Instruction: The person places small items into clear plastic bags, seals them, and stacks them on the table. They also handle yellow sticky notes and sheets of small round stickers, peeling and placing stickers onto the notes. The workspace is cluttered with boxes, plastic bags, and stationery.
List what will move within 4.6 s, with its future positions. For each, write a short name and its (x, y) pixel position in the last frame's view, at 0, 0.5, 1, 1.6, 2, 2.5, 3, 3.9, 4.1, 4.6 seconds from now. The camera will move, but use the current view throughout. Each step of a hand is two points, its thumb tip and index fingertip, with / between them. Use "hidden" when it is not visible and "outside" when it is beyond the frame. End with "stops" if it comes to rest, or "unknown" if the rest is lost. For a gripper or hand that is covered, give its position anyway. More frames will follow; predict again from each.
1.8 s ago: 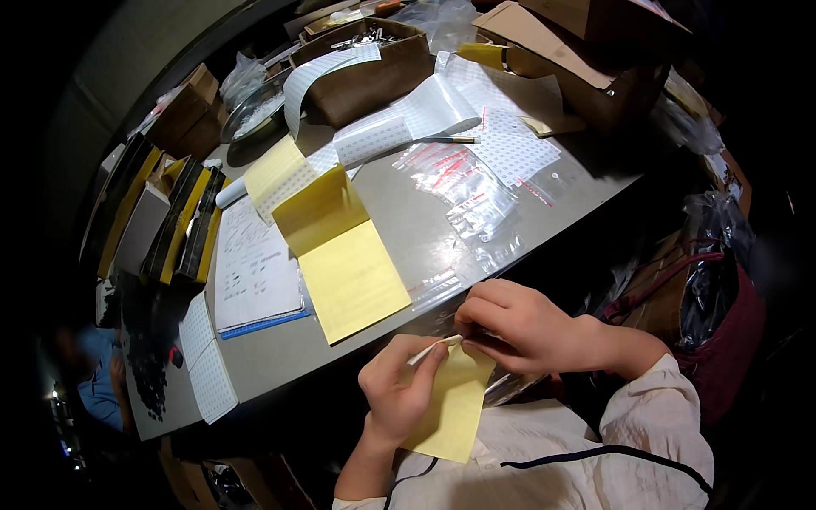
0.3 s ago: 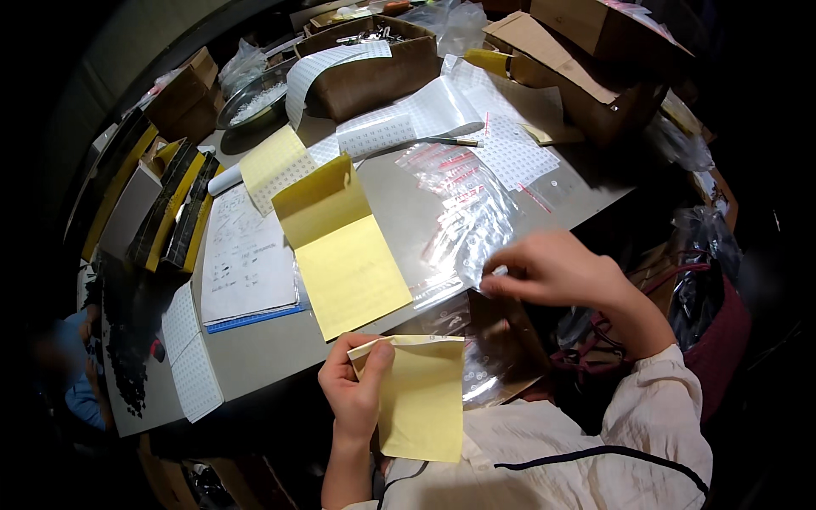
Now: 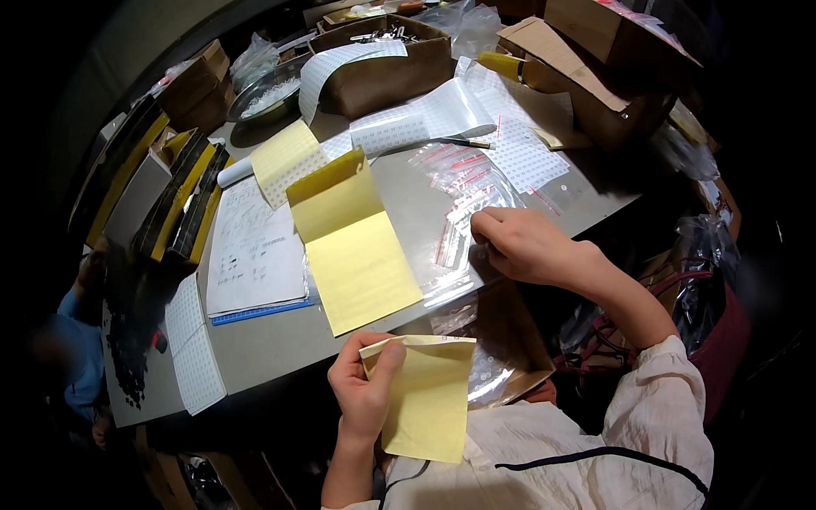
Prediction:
yellow sticker backing sheet with folded top edge: (426, 397) (430, 397) (445, 399) (441, 390) (435, 392) (432, 394) (428, 397) (455, 394) (456, 396) (446, 391)
small clear zip bag: hidden hidden (498, 245) (491, 253) (496, 269) hidden hidden hidden hidden hidden
left hand: (396, 346)/(392, 343) (407, 348)/(401, 345) (427, 352)/(423, 346) (421, 335)/(415, 335) (404, 339)/(399, 337) (401, 342)/(396, 340) (397, 350)/(391, 346) (394, 371)/(414, 355) (385, 376)/(399, 352) (401, 376)/(392, 349)
right hand: (490, 253)/(487, 238) (483, 306)/(493, 275) (478, 350)/(478, 329) (504, 251)/(505, 242) (500, 258)/(511, 227) (497, 224)/(501, 212) (483, 310)/(491, 275) (508, 344)/(475, 343) (526, 355)/(493, 362) (524, 367)/(488, 367)

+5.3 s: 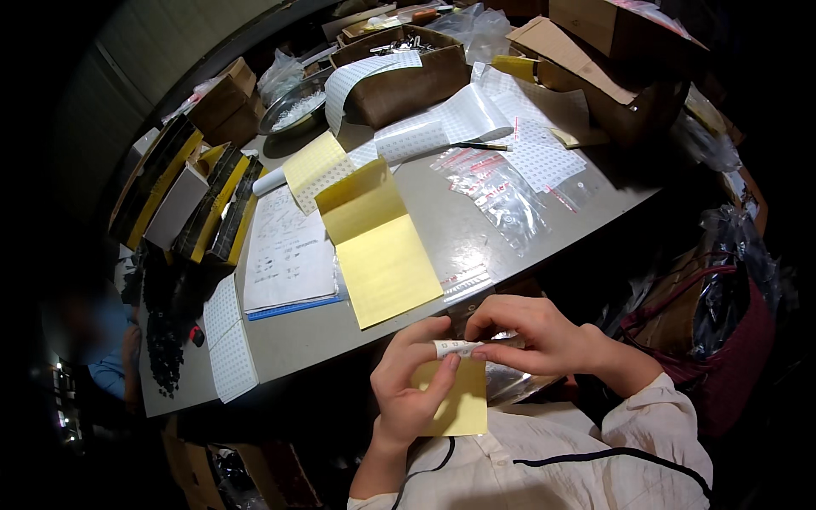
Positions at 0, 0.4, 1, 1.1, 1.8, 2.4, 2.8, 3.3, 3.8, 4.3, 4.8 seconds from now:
yellow sticker backing sheet with folded top edge: (456, 389) (460, 391) (453, 376) (453, 376) (463, 361) (440, 381) (439, 380) (451, 377) (458, 380) (468, 384) (474, 386)
small clear zip bag: hidden hidden hidden (522, 225) (522, 225) (506, 250) hidden hidden hidden hidden hidden
small clear zip bag: hidden hidden hidden hidden hidden hidden (514, 215) (483, 235) (466, 296) hidden hidden
left hand: (452, 359)/(450, 350) (461, 363)/(463, 352) (466, 358)/(467, 345) (467, 356)/(470, 340) (455, 332)/(449, 327) (422, 355)/(420, 350) (420, 356)/(420, 351) (434, 352)/(434, 348) (447, 351)/(447, 343) (466, 354)/(465, 350) (475, 357)/(474, 350)
right hand: (481, 355)/(474, 335) (486, 356)/(476, 338) (490, 354)/(485, 337) (494, 349)/(485, 331) (515, 301)/(512, 295) (526, 245)/(543, 224) (525, 263)/(532, 248) (506, 234)/(501, 221) (495, 319)/(484, 296) (477, 348)/(473, 329) (487, 354)/(483, 333)

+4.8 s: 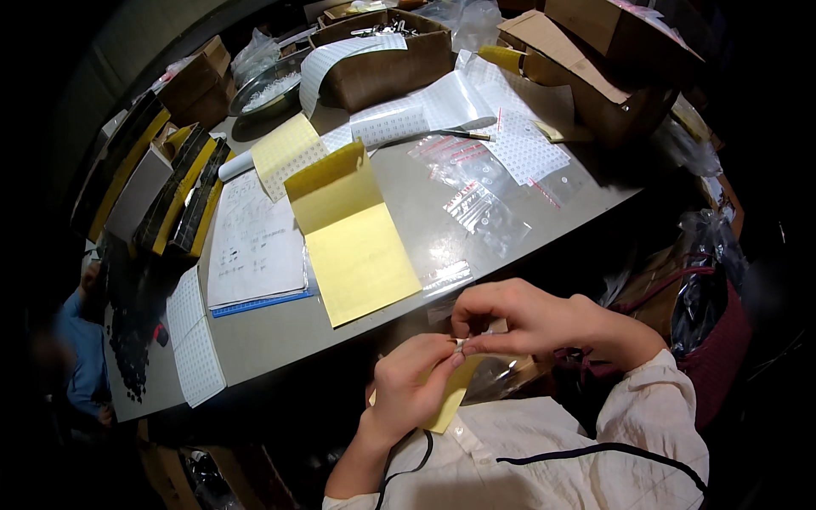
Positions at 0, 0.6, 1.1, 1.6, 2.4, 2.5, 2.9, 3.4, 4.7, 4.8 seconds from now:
yellow sticker backing sheet with folded top edge: (455, 386) (452, 380) (406, 388) (387, 394) (408, 392) (408, 390) (419, 390) (418, 390) (432, 394) (434, 394)
small clear zip bag: (557, 187) (557, 187) (557, 191) (556, 194) (495, 242) (490, 245) (459, 240) (459, 243) hidden hidden
left hand: (455, 355)/(454, 348) (447, 342)/(444, 337) (357, 358)/(360, 345) (331, 361)/(338, 350) (369, 354)/(373, 348) (369, 351)/(373, 344) (387, 353)/(390, 345) (383, 352)/(387, 344) (405, 355)/(401, 354) (409, 356)/(404, 357)
right hand: (469, 352)/(464, 331) (488, 331)/(472, 317) (500, 224)/(515, 206) (560, 210)/(567, 203) (518, 238)/(489, 193) (513, 249)/(486, 190) (460, 232)/(459, 184) (494, 230)/(481, 212) (451, 354)/(443, 337) (457, 354)/(449, 340)

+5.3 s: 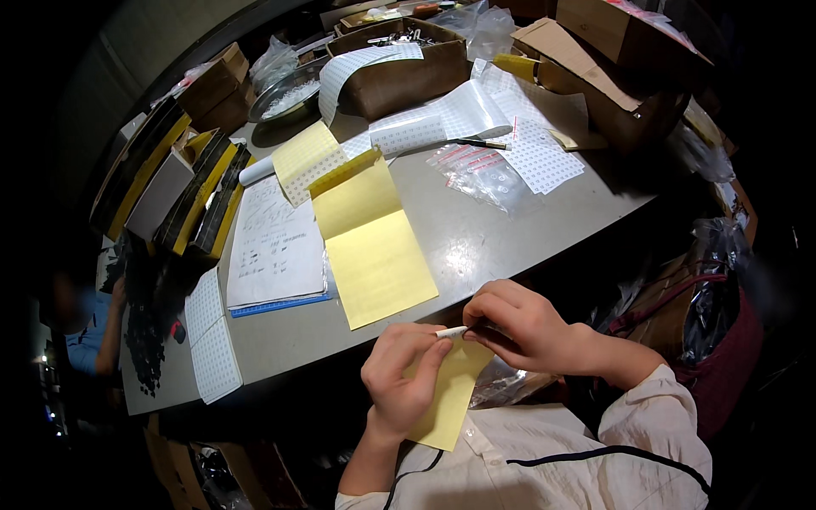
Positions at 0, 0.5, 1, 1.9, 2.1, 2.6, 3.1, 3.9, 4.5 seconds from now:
yellow sticker backing sheet with folded top edge: (453, 386) (440, 366) (432, 375) (423, 384) (429, 384) (428, 383) (437, 388) (426, 376) (424, 373)
small clear zip bag: hidden (497, 187) (476, 253) hidden hidden hidden hidden hidden hidden
small clear zip bag: hidden hidden (495, 200) (495, 200) (487, 254) (498, 244) hidden hidden hidden
left hand: (444, 343)/(438, 342) (416, 320)/(410, 323) (405, 333)/(401, 336) (387, 343)/(387, 343) (393, 341)/(394, 339) (400, 342)/(400, 335) (416, 349)/(413, 344) (404, 335)/(400, 333) (402, 329)/(397, 330)
right hand: (485, 339)/(471, 321) (499, 294)/(486, 282) (506, 257)/(506, 245) (509, 273)/(523, 245) (509, 263)/(508, 243) (513, 253)/(517, 235) (472, 352)/(468, 330) (492, 293)/(481, 278) (509, 206)/(534, 192)

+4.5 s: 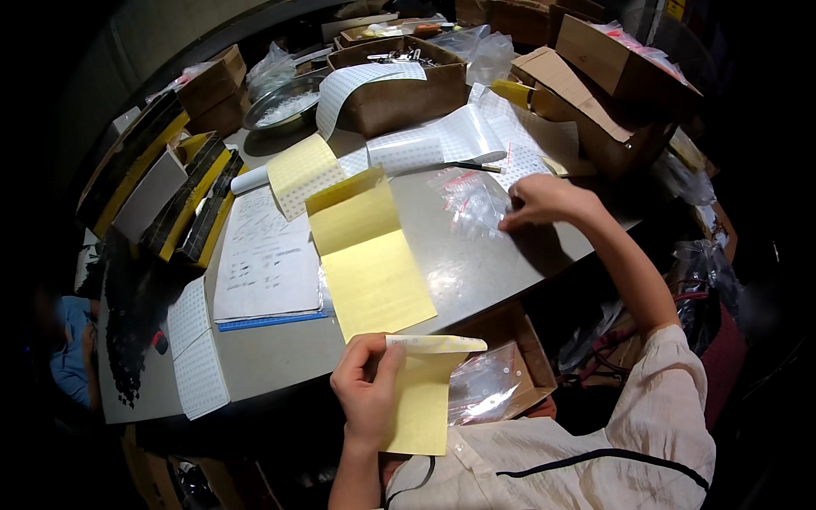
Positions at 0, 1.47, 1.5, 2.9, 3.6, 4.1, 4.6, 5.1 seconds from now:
yellow sticker backing sheet with folded top edge: (420, 391) (440, 399) (440, 401) (426, 379) (424, 376) (424, 379) (424, 381) (428, 376)
small clear zip bag: (481, 214) (454, 294) (454, 294) (454, 294) (454, 294) hidden hidden hidden
small clear zip bag: hidden (490, 218) (490, 218) (485, 219) (495, 286) hidden hidden hidden
left hand: (398, 348)/(392, 349) (421, 360)/(418, 356) (424, 360)/(420, 356) (412, 328)/(412, 326) (409, 325)/(409, 323) (414, 332)/(419, 322) (419, 328)/(421, 322) (420, 324)/(421, 321)
right hand: (502, 229)/(525, 216) (471, 360)/(459, 330) (463, 360)/(456, 333) (502, 271)/(521, 243) (508, 224)/(528, 205) (462, 308)/(468, 288) (457, 326)/(430, 307) (516, 268)/(515, 258)

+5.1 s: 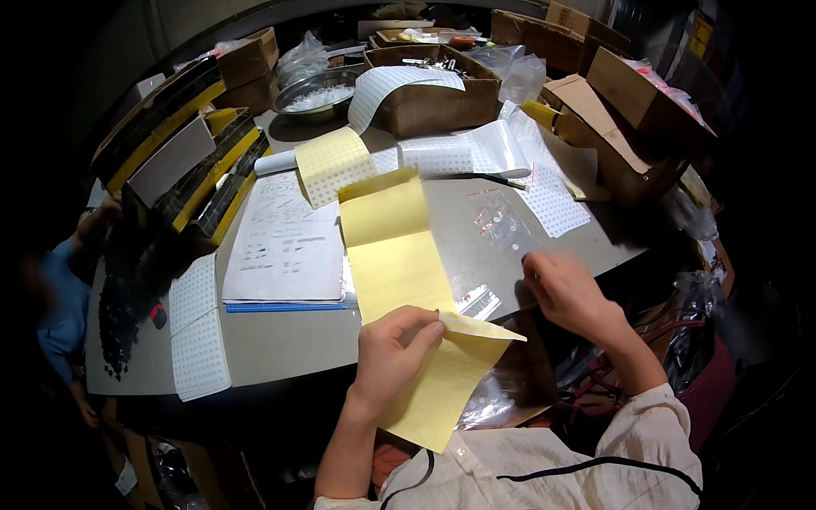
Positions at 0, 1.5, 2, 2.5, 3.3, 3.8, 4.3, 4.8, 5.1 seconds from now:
small clear zip bag: (519, 246) (496, 278) stops
left hand: (438, 326)/(438, 323) (433, 337)/(435, 325) (425, 332)/(424, 324) stops
right hand: (531, 280)/(532, 271) (488, 347)/(487, 328) (487, 339)/(485, 322) (493, 333)/(486, 318) (491, 330)/(487, 314) (487, 322)/(483, 304) (483, 329)/(487, 316) (487, 326)/(484, 311) (492, 328)/(491, 314)

